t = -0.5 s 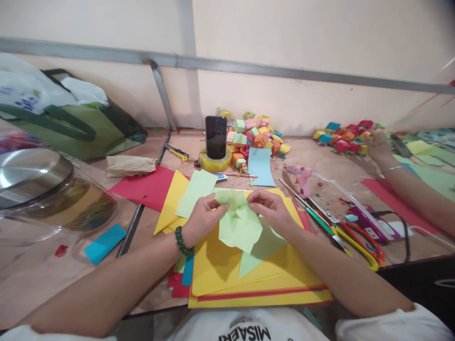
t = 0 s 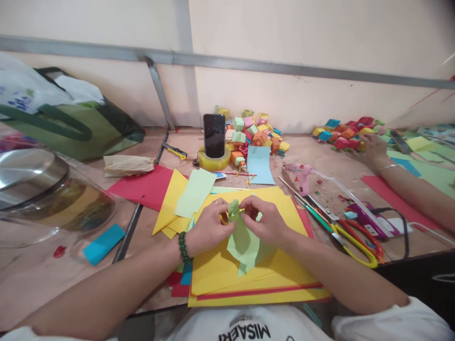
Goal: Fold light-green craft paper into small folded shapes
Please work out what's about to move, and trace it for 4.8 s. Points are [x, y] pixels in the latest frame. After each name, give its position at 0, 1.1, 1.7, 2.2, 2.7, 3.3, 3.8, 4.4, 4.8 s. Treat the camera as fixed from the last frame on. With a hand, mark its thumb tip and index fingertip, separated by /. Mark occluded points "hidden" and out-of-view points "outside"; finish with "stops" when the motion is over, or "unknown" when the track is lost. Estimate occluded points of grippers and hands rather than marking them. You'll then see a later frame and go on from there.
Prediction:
creased light-green paper: [242, 237] [241, 228] [241, 233] [245, 245] [250, 236] [241, 241] [244, 244] [239, 248] [242, 249]
left hand: [236, 219]/[235, 223] [233, 211]/[240, 205] [230, 210]/[238, 200] [233, 220]/[238, 189] [238, 215]/[237, 224] [230, 221]/[227, 229] [229, 223]/[231, 233] [231, 222]/[236, 228] [230, 227]/[235, 226]
right hand: [243, 215]/[240, 211] [243, 213]/[242, 219] [242, 217]/[239, 212] [246, 219]/[241, 221] [249, 216]/[248, 222] [244, 208]/[245, 207] [243, 202]/[242, 212] [239, 221]/[239, 222] [241, 221]/[240, 223]

